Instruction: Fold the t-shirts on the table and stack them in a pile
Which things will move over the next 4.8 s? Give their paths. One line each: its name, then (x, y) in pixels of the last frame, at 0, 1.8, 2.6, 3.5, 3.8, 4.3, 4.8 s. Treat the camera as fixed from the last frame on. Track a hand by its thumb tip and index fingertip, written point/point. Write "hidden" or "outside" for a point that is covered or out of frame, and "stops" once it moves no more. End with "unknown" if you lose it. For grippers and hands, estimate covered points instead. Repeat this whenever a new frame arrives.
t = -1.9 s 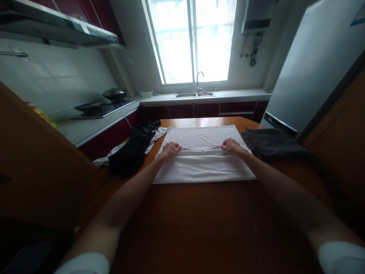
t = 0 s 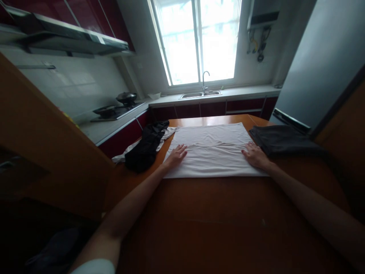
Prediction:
white t-shirt: (213, 151) (216, 187) (216, 189) stops
left hand: (185, 152)/(186, 147) (136, 228)/(145, 227) (132, 229)/(139, 227) (177, 185)/(180, 172) (184, 201)/(190, 183) (191, 221)/(200, 199) (203, 258)/(218, 230)
right hand: (243, 151)/(244, 145) (310, 236)/(303, 237) (315, 240)/(306, 237) (261, 189)/(259, 174) (255, 197)/(250, 179) (251, 214)/(241, 191) outside/(225, 228)

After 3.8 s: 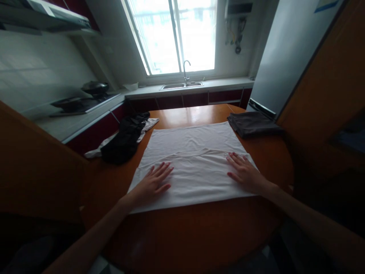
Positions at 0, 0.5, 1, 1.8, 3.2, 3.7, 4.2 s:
left hand: (168, 184)/(173, 168) (175, 198)/(182, 179) (186, 224)/(198, 200) (121, 207)/(127, 192) unknown
right hand: (229, 171)/(226, 157) (225, 183)/(218, 167) (216, 228)/(204, 197) (261, 194)/(251, 179) unknown

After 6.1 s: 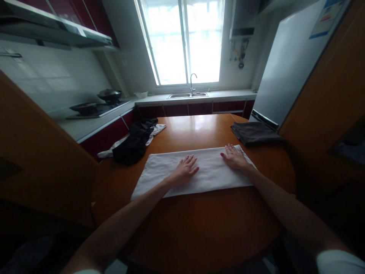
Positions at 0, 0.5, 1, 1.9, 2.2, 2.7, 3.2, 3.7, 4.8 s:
left hand: (197, 167)/(195, 158) (191, 160)/(190, 152) (195, 164)/(193, 155) unknown
right hand: (222, 153)/(226, 146) (217, 152)/(220, 143) (207, 161)/(208, 152) stops

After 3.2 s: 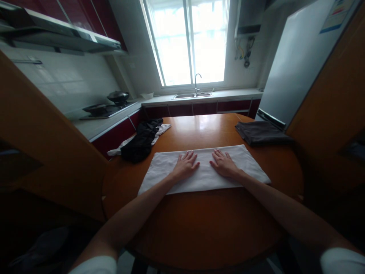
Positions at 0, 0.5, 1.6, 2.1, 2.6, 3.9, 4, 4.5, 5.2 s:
right hand: (211, 161)/(212, 153) (211, 161)/(212, 154) (210, 161)/(211, 153) (212, 158)/(214, 150) (227, 150)/(235, 144) (213, 158)/(215, 151) stops

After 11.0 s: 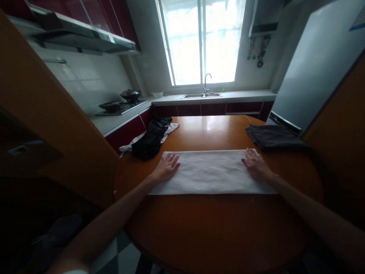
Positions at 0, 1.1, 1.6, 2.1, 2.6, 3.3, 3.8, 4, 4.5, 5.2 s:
white t-shirt: (211, 172) (211, 172) (211, 172) (211, 172) (211, 172) (211, 172) (213, 174) (213, 175) (212, 174) (227, 172)
left hand: (179, 163)/(179, 155) (204, 161)/(201, 153) (204, 161)/(201, 153) (203, 160)/(202, 151) (201, 159)/(203, 152) (177, 153)/(177, 149) unknown
right hand: (244, 157)/(245, 150) (207, 155)/(209, 147) (205, 157)/(208, 150) (207, 158)/(208, 151) (205, 159)/(204, 152) (206, 159)/(204, 152) (206, 160)/(205, 152) (206, 159)/(204, 152) (203, 157)/(202, 150) (191, 158)/(193, 156)

